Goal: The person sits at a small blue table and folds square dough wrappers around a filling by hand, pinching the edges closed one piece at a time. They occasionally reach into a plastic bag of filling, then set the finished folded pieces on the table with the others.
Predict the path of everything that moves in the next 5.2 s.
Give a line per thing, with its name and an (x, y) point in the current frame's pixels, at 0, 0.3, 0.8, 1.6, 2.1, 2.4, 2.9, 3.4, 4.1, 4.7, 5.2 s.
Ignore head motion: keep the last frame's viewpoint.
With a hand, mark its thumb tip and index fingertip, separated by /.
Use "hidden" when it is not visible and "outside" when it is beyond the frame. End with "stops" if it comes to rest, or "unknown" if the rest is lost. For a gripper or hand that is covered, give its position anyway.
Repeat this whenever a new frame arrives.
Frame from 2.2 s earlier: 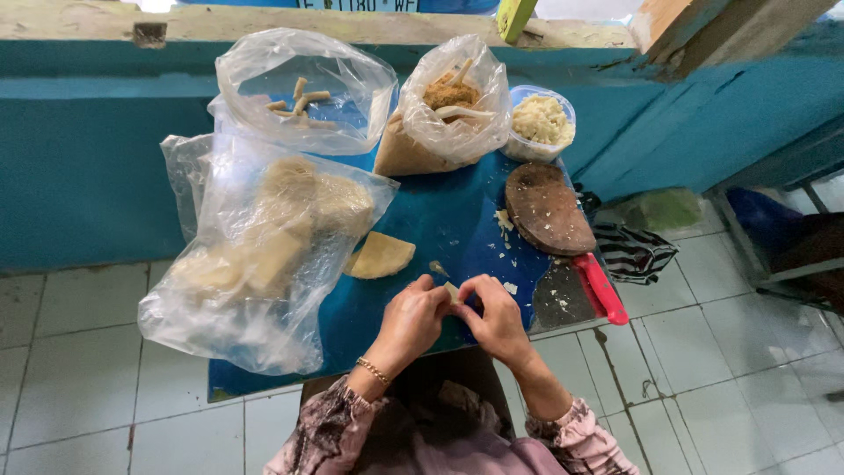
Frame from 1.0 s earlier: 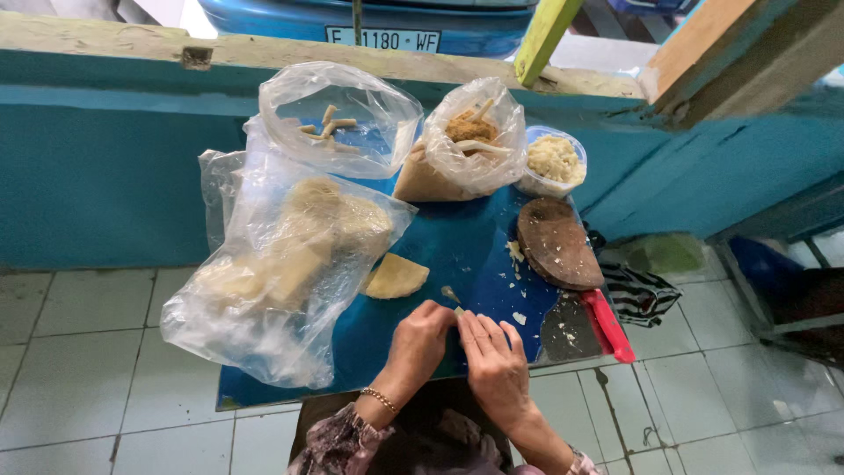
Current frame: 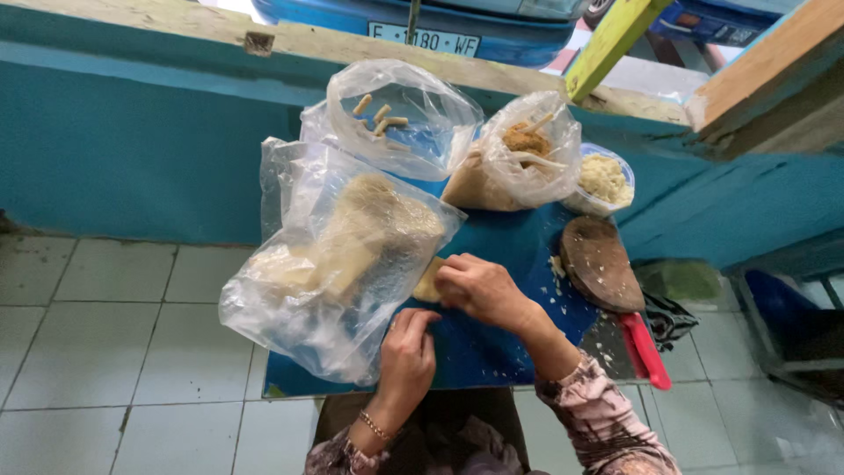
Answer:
thin dough wrapper: hidden hidden hidden hidden (445, 243) (506, 227) (476, 314) (491, 309) (505, 265) (500, 279) (500, 279)
thin dough wrapper: hidden (427, 275) (424, 267) (429, 266) (441, 247) (505, 229) (469, 316) (455, 314) (440, 331) (455, 336) (453, 337)
torn dough scrap: hidden hidden hidden hidden hidden hidden hidden hidden hidden (469, 321) (493, 366)
left hand: (424, 331)/(434, 317) (438, 324)/(447, 283) (425, 312)/(428, 273) (431, 319)/(440, 286) (428, 319)/(430, 287) (432, 319)/(438, 292) (464, 320)/(467, 318) (461, 321)/(459, 311) (428, 322)/(434, 319) (448, 337)/(456, 337) (481, 349)/(465, 342)
right hand: (441, 302)/(441, 289) (446, 270)/(443, 263) (440, 263)/(438, 261) (437, 271)/(437, 265) (449, 235)/(446, 235) (506, 221)/(508, 217) (485, 314)/(483, 313) (503, 296)/(499, 296) (523, 286)/(509, 277) (472, 351)/(477, 343) (510, 344)/(509, 343)

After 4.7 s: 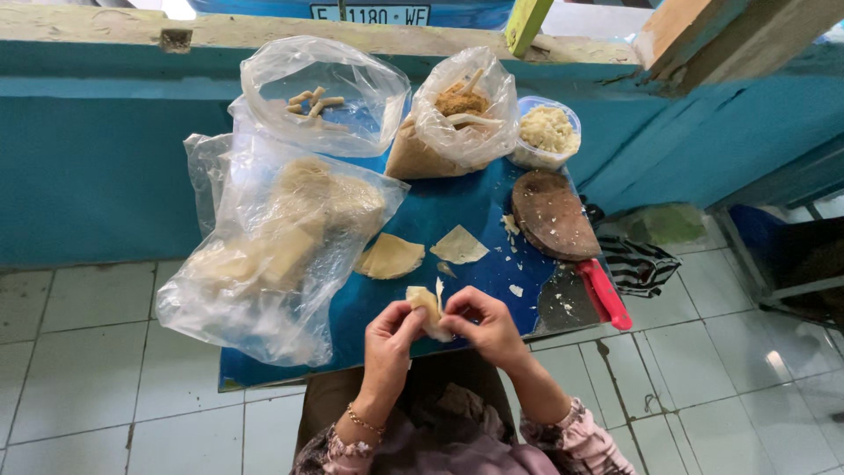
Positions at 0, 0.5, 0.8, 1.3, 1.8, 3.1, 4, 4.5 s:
thin dough wrapper: hidden hidden hidden hidden hidden hidden (484, 246) (461, 271)
thin dough wrapper: (425, 309) (418, 310) (410, 312) (427, 318) (428, 318) (405, 310) (404, 307) (422, 313)
torn dough scrap: (439, 293) (466, 334) (458, 315) (450, 317) (448, 316) (505, 269) stops
left hand: (418, 311)/(426, 310) (446, 317)/(431, 313) (436, 317)/(421, 313) (446, 324)/(433, 319) (453, 335)/(433, 317) (421, 321)/(415, 302) (401, 301)/(411, 293) (418, 311)/(422, 304)
right hand: (442, 321)/(447, 313) (475, 309)/(476, 308) (477, 311)/(479, 296) (452, 339)/(462, 319) (455, 339)/(458, 324) (523, 300)/(510, 292) (494, 266)/(488, 259) (490, 281)/(485, 268)

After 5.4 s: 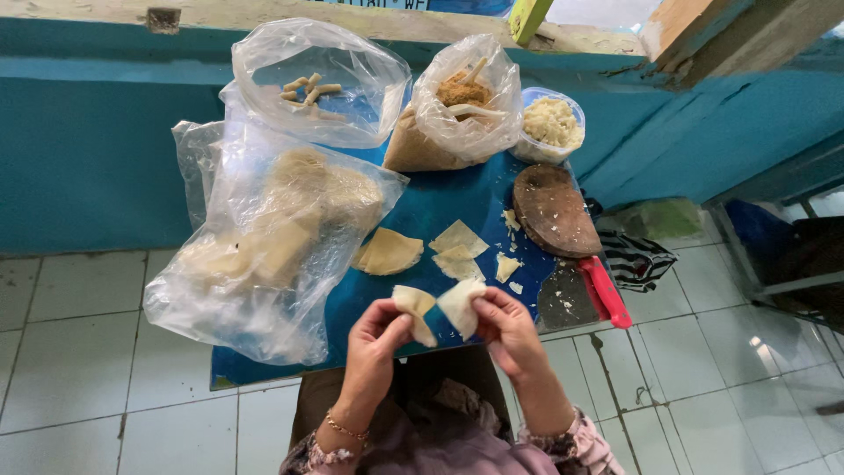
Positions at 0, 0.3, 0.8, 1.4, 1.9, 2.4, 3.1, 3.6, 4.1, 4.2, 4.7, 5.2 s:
thin dough wrapper: (460, 306) (457, 296) (450, 276) (451, 286) stops
thin dough wrapper: hidden hidden hidden hidden hidden hidden hidden hidden hidden hidden (448, 325) (487, 316)
thin dough wrapper: (415, 313) (402, 310) (409, 314) (444, 319) (434, 311) (440, 328) (448, 334) (436, 323) (435, 319) (438, 322) (442, 336) (394, 333)
left hand: (406, 316)/(410, 307) (394, 312)/(396, 292) (401, 313)/(401, 307) (430, 327)/(432, 313) (433, 330)/(438, 318) (437, 328)/(436, 320) (432, 324)/(434, 314) (434, 327)/(432, 324) (441, 334)/(445, 337) (440, 336)/(441, 335) (429, 330)/(431, 328) (374, 324)/(377, 322)
right hand: (480, 300)/(473, 292) (479, 291)/(465, 278) (464, 287)/(455, 275) (459, 308)/(457, 302) (447, 332)/(447, 324) (451, 333)/(453, 322) (459, 324)/(452, 314) (454, 332)/(450, 319) (453, 344)/(452, 328) (451, 342)/(451, 327) (452, 333)/(453, 319) (508, 302)/(496, 294)

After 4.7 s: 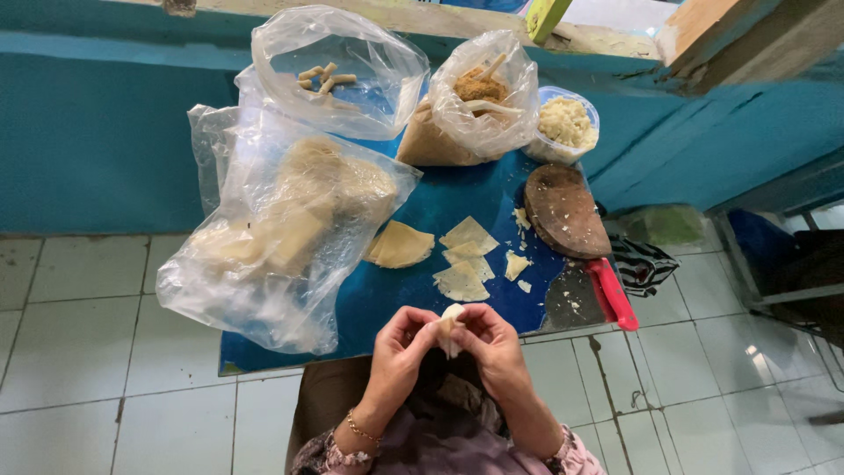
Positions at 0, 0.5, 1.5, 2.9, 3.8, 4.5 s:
thin dough wrapper: (454, 321) (493, 313) (444, 297) (465, 300) stops
thin dough wrapper: (447, 331) (401, 327) (399, 317) (459, 313) (465, 321) (465, 321)
left hand: (435, 325)/(436, 323) (380, 317)/(383, 315) (379, 309)/(379, 311) (436, 313)/(439, 297) (434, 313)/(439, 303) (445, 329)/(450, 313)
right hand: (456, 329)/(457, 315) (513, 301)/(501, 292) (471, 312)/(455, 295) (464, 315)/(471, 295) (569, 143)/(569, 140) (515, 236)/(502, 229)

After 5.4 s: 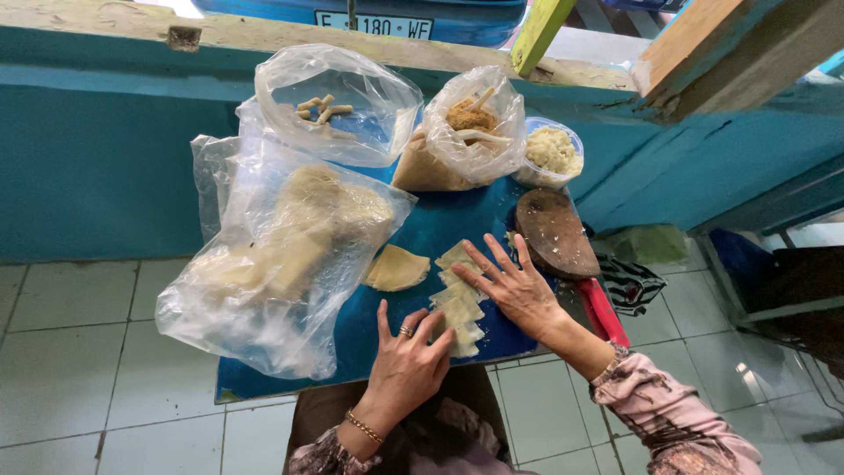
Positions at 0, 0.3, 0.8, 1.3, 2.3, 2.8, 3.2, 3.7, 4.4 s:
left hand: (445, 352)/(449, 333) (455, 340)/(446, 322) (455, 292)/(445, 264) (450, 285)/(445, 282) (438, 279)/(443, 277) (445, 272)/(442, 271) (444, 274)/(442, 274) (446, 270)/(441, 265) (448, 267)/(451, 255)
right hand: (489, 282)/(453, 263) (483, 277)/(452, 257) (495, 268)/(456, 250) (499, 214)/(493, 199) (535, 177)/(541, 169) (478, 259)/(456, 239) (479, 249)/(464, 229) (478, 255)/(471, 241) (508, 239)/(489, 224)

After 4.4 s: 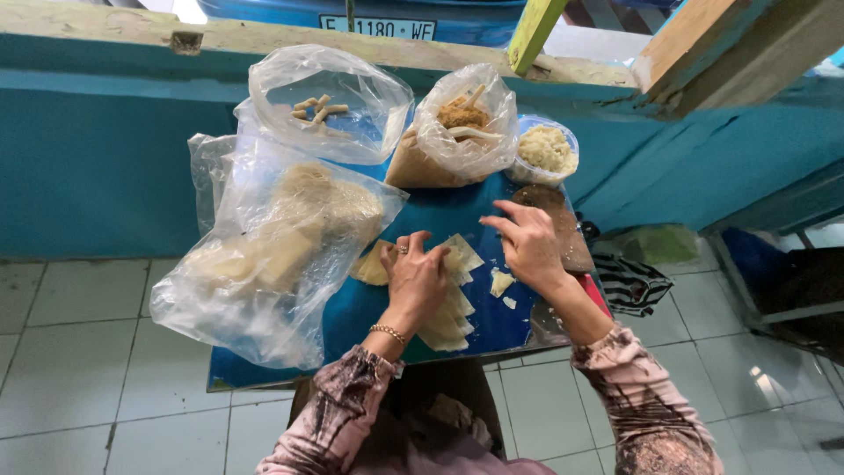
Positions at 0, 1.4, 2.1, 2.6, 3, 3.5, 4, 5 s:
torn dough scrap: (501, 281) (501, 281) (501, 281) (495, 282) (490, 312) (455, 328) (456, 331) (458, 335)
left hand: (444, 264)/(447, 252) (436, 282)/(442, 275) (437, 281)/(440, 272) (439, 272)/(442, 261) (481, 315)/(477, 306) (445, 328)/(445, 322) (461, 343)/(441, 329) (441, 351)/(437, 346)
right hand: (504, 236)/(485, 221) (487, 289)/(470, 265) (495, 304)/(478, 289) (498, 289)/(501, 281) (499, 319)/(495, 312) (472, 336)/(469, 324) (468, 344)/(471, 340) (471, 338)/(480, 332)

